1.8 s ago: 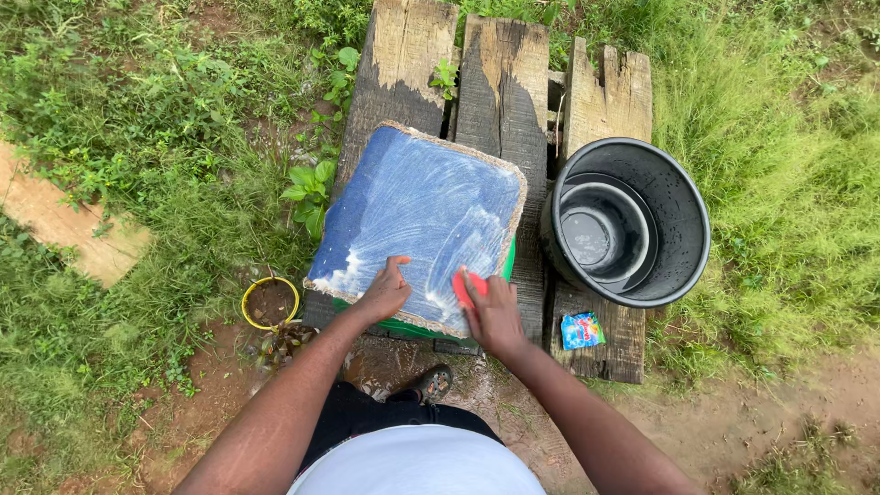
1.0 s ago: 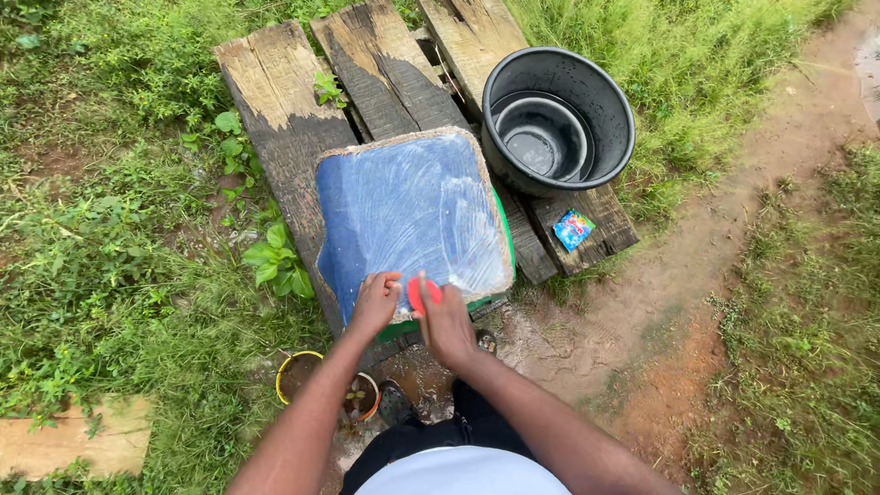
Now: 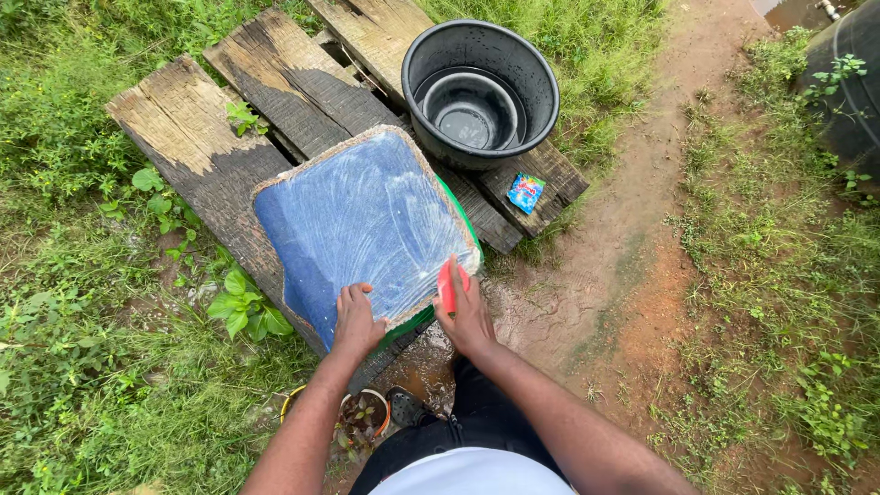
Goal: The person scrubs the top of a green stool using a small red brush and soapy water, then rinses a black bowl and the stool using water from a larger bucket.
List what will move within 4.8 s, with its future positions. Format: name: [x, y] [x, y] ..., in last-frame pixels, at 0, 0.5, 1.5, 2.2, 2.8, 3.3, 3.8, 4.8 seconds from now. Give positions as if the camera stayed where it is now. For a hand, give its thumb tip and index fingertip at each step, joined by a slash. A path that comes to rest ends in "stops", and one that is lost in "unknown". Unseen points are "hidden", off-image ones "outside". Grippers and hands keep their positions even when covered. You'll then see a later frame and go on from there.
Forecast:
small red scrub brush: [452, 286] [445, 295] [468, 263] [417, 291] [434, 280] [411, 315] [478, 278] [450, 232]
left hand: [384, 320]/[366, 289] [383, 321]/[366, 290] [381, 322]/[365, 289] [381, 324]/[365, 289] [380, 322]/[366, 290] [380, 324]/[365, 289] [379, 318]/[366, 287] [443, 259]/[386, 231]
right hand: [437, 304]/[455, 257] [433, 315]/[440, 272] [461, 279]/[470, 238] [425, 306]/[405, 277] [427, 302]/[424, 265] [412, 335]/[397, 308] [470, 293]/[484, 248] [469, 228]/[435, 212]

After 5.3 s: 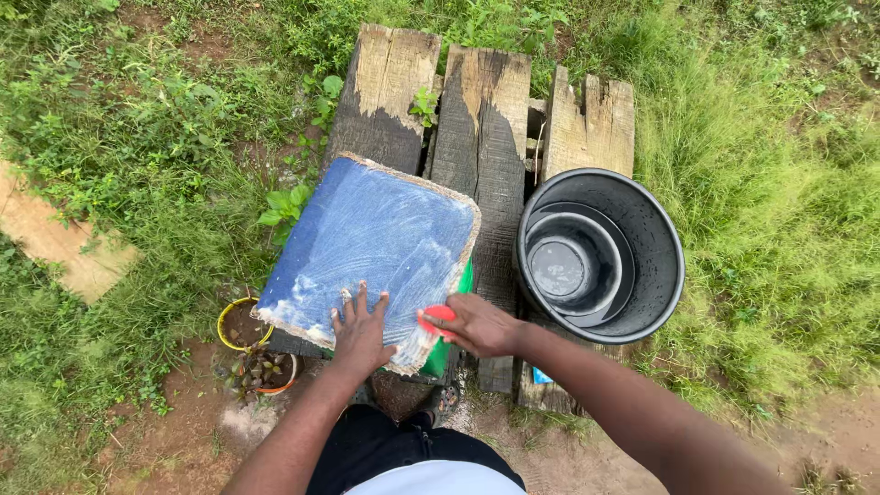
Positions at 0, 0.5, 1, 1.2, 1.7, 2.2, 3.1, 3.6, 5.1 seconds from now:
small red scrub brush: [439, 320] [477, 250] [425, 274] [387, 275] [400, 279] stops
small black plastic bowl: [569, 263] [569, 263] [569, 263] [569, 263] [569, 263] [567, 261] [580, 262] [592, 270] [516, 227]
left hand: [391, 353]/[381, 296] [387, 351]/[389, 286] [388, 348]/[394, 289] [387, 309]/[378, 287] [484, 304]/[478, 286] [542, 270]/[535, 267] [467, 296]/[463, 285] [467, 283]/[463, 260] [447, 242]/[450, 202]
right hand: [449, 341]/[425, 318] [463, 276]/[459, 239] [416, 300]/[409, 256] [388, 301]/[384, 255] [560, 295]/[565, 275] [595, 283]/[592, 292] [614, 296]/[613, 295] [624, 313]/[622, 312] [553, 269]/[551, 272]

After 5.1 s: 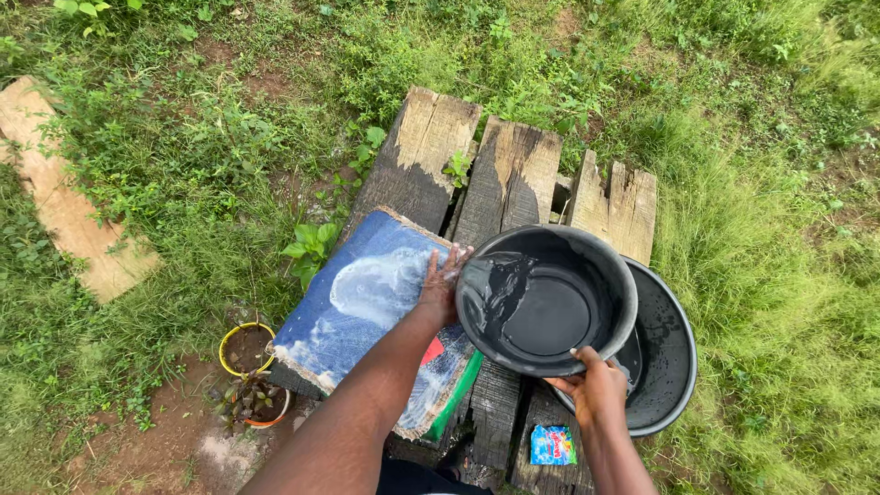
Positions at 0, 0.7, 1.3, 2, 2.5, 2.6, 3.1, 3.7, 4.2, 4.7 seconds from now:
small black plastic bowl: [546, 300] [506, 261] [529, 276] [465, 325] [401, 357] [425, 332] [561, 346] [585, 388] [624, 382] [634, 357]
left hand: [472, 303]/[480, 264] [438, 277]/[437, 239] [379, 289]/[363, 257] [421, 345]/[403, 312] [394, 371]/[349, 351] [397, 368]/[349, 345] [417, 435]/[403, 382] [419, 411]/[418, 394] [460, 431]/[448, 394] [474, 447]/[457, 393]
right hand: [580, 349]/[576, 351] [534, 305]/[551, 290] [565, 320]/[580, 291] [522, 385]/[546, 314] [482, 406]/[488, 346] [504, 388]/[517, 321] [582, 417]/[583, 412] [603, 461]/[608, 455] [649, 435]/[652, 434] [657, 394]/[695, 384]

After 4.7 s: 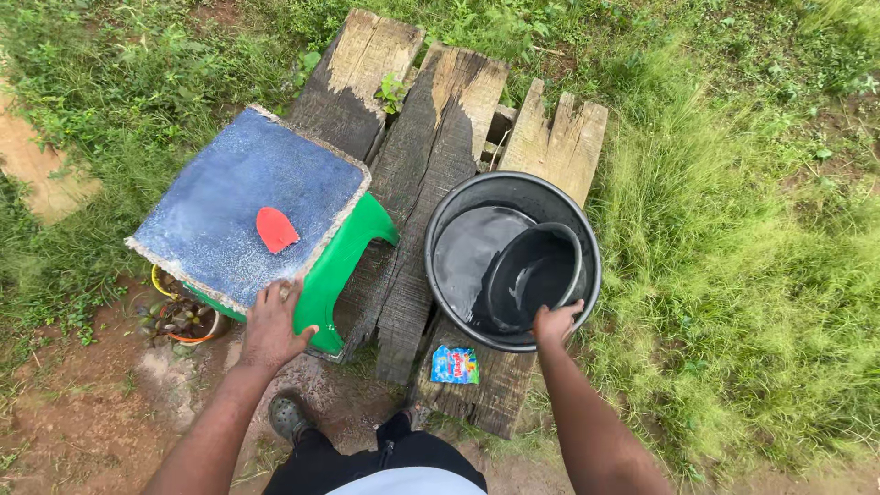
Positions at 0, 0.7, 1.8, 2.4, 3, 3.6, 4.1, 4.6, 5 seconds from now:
small black plastic bowl: [533, 278] [529, 284] [325, 266] [245, 251] [183, 217] [146, 187] [237, 204] [268, 257] [288, 282]
left hand: [314, 330]/[299, 279] [320, 343]/[311, 304] [267, 284]/[258, 249] [251, 299]/[239, 279] [192, 264]/[165, 231] [204, 229]/[171, 195] [225, 242]/[193, 209] [248, 295]/[223, 255] [269, 322]/[273, 279]
right hand: [544, 309]/[584, 302] [552, 311]/[558, 313] [373, 296]/[388, 272] [292, 280]/[320, 262] [230, 240]/[244, 245] [197, 209]/[209, 219] [277, 239]/[280, 249] [309, 297]/[315, 305] [337, 313]/[338, 319]

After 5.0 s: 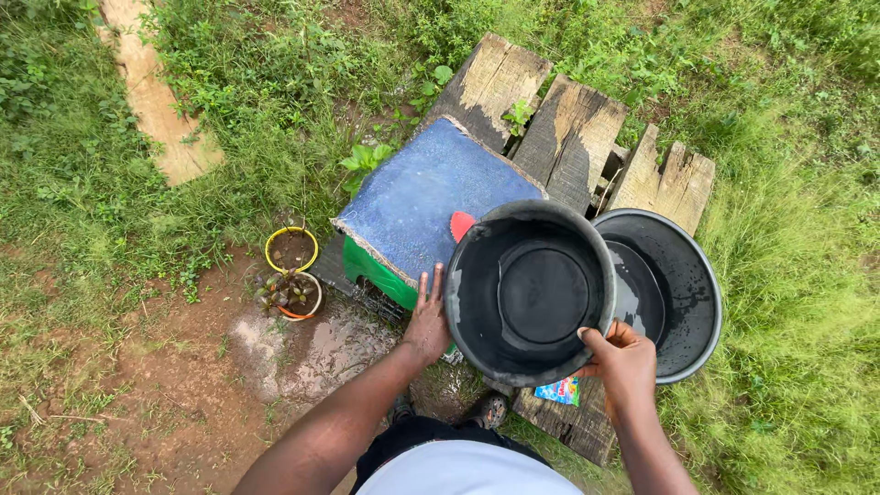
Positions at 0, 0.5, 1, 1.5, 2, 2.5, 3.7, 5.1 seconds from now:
small black plastic bowl: [531, 293] [603, 270] [593, 231] [683, 335] [652, 310] [634, 310] [636, 181] [611, 211]
left hand: [459, 322]/[471, 283] [506, 318]/[507, 274] [532, 283]/[527, 243] [521, 315]/[519, 271] [520, 324]/[509, 282] [527, 322]/[516, 272] [537, 227]/[542, 212] [530, 234]/[534, 193]
right hand: [585, 330]/[585, 336] [645, 313]/[657, 332] [639, 283]/[652, 281] [697, 365]/[695, 370] [659, 335]/[671, 340] [651, 329]/[652, 338] [667, 220]/[675, 246] [664, 246]/[660, 261]

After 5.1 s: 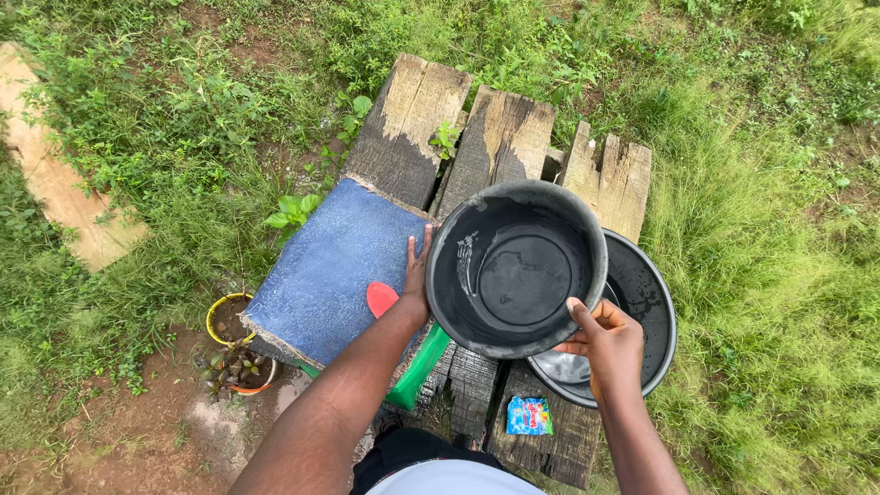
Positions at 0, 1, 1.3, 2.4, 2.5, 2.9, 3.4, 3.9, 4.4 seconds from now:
small black plastic bowl: [516, 269] [324, 271] [391, 256] [617, 347] [613, 348] [583, 335] [594, 322] [545, 333] [492, 340]
left hand: [456, 280]/[452, 237] [342, 297]/[336, 274] [341, 310]/[301, 287] [452, 368]/[433, 325] [453, 378]/[437, 331] [457, 391]/[436, 346] [447, 379]/[428, 348] [419, 341]/[415, 314] [413, 335]/[412, 322]
right hand: [574, 302]/[572, 319] [386, 307]/[401, 305] [458, 295]/[466, 282] [640, 371]/[643, 388] [631, 366]/[638, 387] [590, 350]/[602, 349] [636, 352]/[637, 363] [597, 363]/[605, 389] [545, 373]/[553, 399]

